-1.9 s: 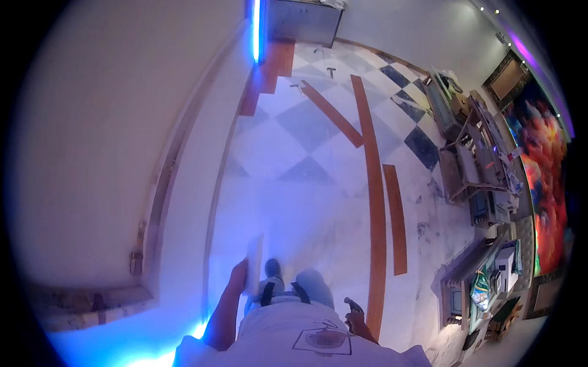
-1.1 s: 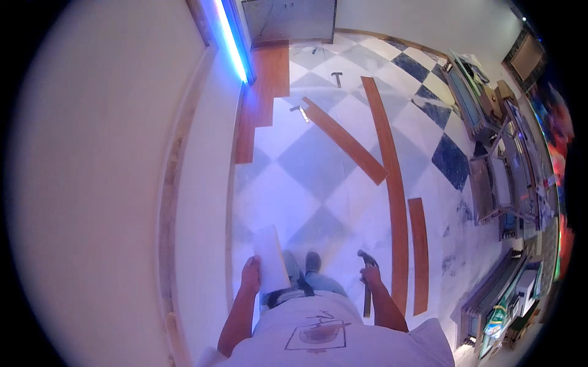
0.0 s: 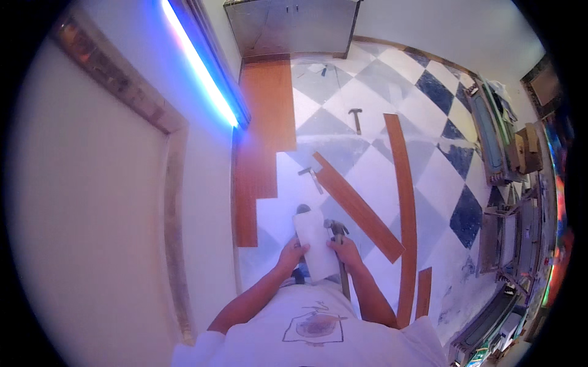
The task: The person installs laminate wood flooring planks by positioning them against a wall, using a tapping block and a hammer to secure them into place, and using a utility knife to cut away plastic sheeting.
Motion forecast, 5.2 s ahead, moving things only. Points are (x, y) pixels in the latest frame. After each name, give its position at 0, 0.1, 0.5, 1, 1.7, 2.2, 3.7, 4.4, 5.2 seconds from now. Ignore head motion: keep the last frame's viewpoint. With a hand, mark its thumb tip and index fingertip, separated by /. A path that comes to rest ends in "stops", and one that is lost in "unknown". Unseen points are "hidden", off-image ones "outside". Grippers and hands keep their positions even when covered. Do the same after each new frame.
white rectangular tapping block: (316, 245) (311, 223) (316, 164) (324, 124) (319, 72) (307, 86) (301, 82) stops
claw hammer with pale wooden handle: (341, 257) (337, 233) (339, 173) (342, 139) (332, 78) (318, 89) (309, 88) stops
left hand: (308, 243)/(307, 242) (302, 225)/(302, 225) (270, 176)/(276, 183) (258, 116)/(262, 122) (252, 89)/(251, 94) (259, 93)/(257, 95) (272, 83)/(274, 77) stops
right hand: (328, 242)/(329, 242) (323, 221)/(323, 222) (325, 161)/(327, 158) (337, 131)/(340, 133) (326, 78)/(329, 80) (313, 89)/(315, 89) (291, 93)/(294, 92) stops

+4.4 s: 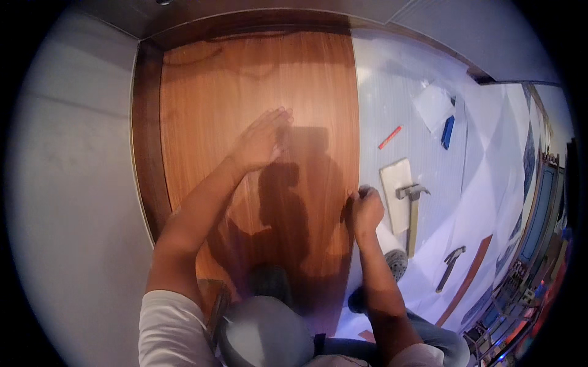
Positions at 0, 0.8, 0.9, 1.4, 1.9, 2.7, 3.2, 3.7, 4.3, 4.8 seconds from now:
white rectangular tapping block: (398, 195) (398, 195) (398, 195) (398, 195) (399, 191) (377, 97) stops
claw hammer with pale wooden handle: (413, 218) (413, 218) (413, 218) (413, 218) (414, 213) (393, 125) (389, 129) (421, 143) (419, 138) (407, 133)
red carpenter pencil: (390, 138) (390, 138) (390, 138) (413, 132) (440, 154) stops
left hand: (281, 145)/(290, 117) (279, 143)/(288, 118) (278, 143)/(287, 118) (277, 143)/(287, 117) (279, 142)/(287, 114) (291, 107)/(289, 82) stops
right hand: (352, 193)/(361, 193) (358, 187)/(361, 190) (373, 175)/(375, 178) (408, 141)/(414, 138) (390, 215)/(418, 191) (362, 111)/(397, 95) (383, 115)/(397, 112) (415, 123)/(420, 127) (408, 114)/(413, 121) (387, 109)/(400, 98)

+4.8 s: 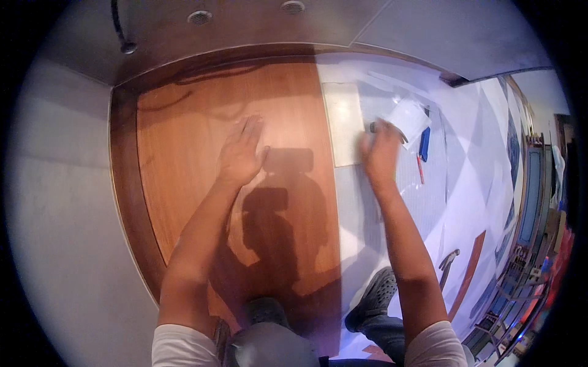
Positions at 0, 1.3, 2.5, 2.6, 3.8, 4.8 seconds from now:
claw hammer with pale wooden handle: (379, 161) (396, 152) stops
left hand: (265, 147)/(258, 119) (311, 95)/(298, 72) (275, 190)/(248, 188) (277, 194)/(250, 191) (272, 189)/(248, 192) (282, 191)/(269, 178)
right hand: (360, 134)/(373, 120) (334, 72)/(339, 61) (343, 76)/(342, 61) (342, 74)/(342, 59) (277, 108)/(259, 91) (270, 98)/(257, 75)

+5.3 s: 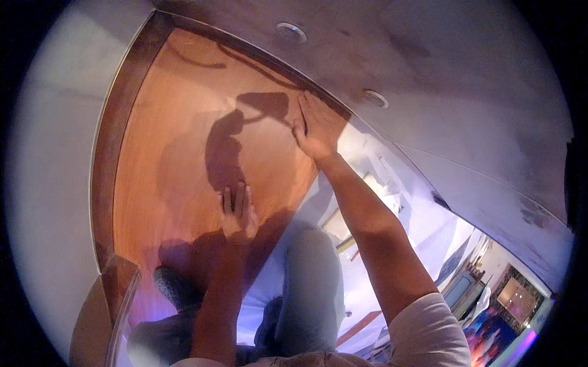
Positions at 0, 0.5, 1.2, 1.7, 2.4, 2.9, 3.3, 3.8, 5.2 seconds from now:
white rectangular tapping block: (342, 220) (342, 220) (342, 220) (342, 220) (342, 220) (345, 208) (353, 206) (350, 159) (339, 157)
claw hammer with pale wooden handle: (349, 242) (349, 242) (349, 242) (349, 242) (349, 242) (349, 242) (349, 242) (349, 242) (364, 215)
left hand: (249, 204)/(245, 187) (248, 204)/(239, 188) (249, 205)/(246, 189) (174, 98)/(155, 86) (178, 107)/(157, 94) (170, 105)/(152, 91) (171, 105)/(153, 91) (170, 105)/(153, 91) (212, 93)/(203, 65)
right hand: (299, 118)/(304, 95) (306, 120)/(306, 97) (303, 125)/(304, 102) (304, 125)/(306, 105) (239, 124)/(233, 96) (346, 193)/(365, 185) (332, 217)/(368, 216) (323, 178)/(357, 170) (366, 197)/(367, 201)

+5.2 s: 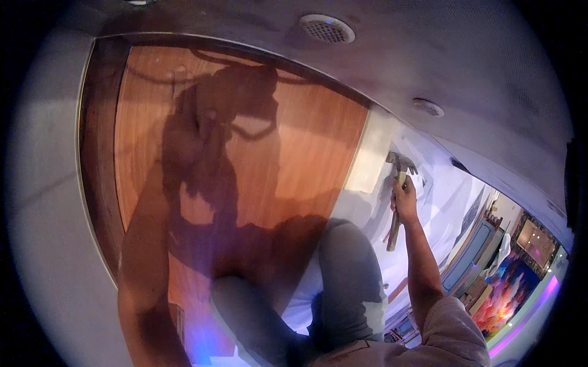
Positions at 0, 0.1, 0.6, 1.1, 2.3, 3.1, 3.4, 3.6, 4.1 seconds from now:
white rectangular tapping block: (372, 152) (372, 152) (372, 152) (372, 152) (372, 152) (384, 159) (410, 186) (418, 193) (421, 206)
claw hammer with pale wooden handle: (398, 200) (396, 197) (392, 198) (394, 197) (381, 198) stops
left hand: (213, 111)/(192, 80) (215, 114)/(194, 78) (216, 116)/(196, 83) (220, 115)/(199, 81) (253, 187)/(247, 162) (264, 186)/(241, 168) (317, 213)/(275, 209) (312, 212)/(271, 207) (306, 212)/(268, 205)
right hand: (394, 179)/(395, 182) (394, 179)/(395, 182) (392, 176)/(393, 179) (392, 178)/(393, 182) (322, 154)/(334, 124) (369, 169)/(396, 139) (398, 198)/(419, 171) (404, 201)/(423, 183) (390, 211)/(394, 211)

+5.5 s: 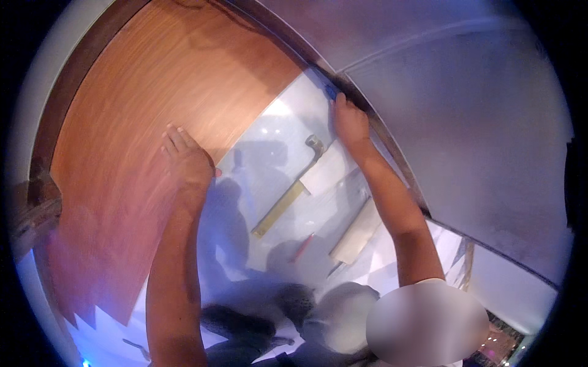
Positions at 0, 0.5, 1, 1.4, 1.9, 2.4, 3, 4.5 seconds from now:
blue utility knife: (332, 94) (357, 128) (362, 142) (345, 133) (358, 146) (350, 142) (354, 143) (395, 203)
left hand: (217, 171)/(179, 128) (208, 167)/(174, 124) (225, 157)/(203, 120) (295, 103)/(302, 88) (296, 102)/(302, 88) (294, 98)/(304, 86) (324, 117)/(329, 100) (323, 116)/(334, 101)
right hand: (335, 104)/(344, 106) (361, 139)/(363, 137) (365, 152)/(370, 149) (348, 136)/(353, 130) (320, 96)/(322, 94) (368, 165)/(374, 157) (358, 154)/(365, 148) (398, 211)/(403, 208)

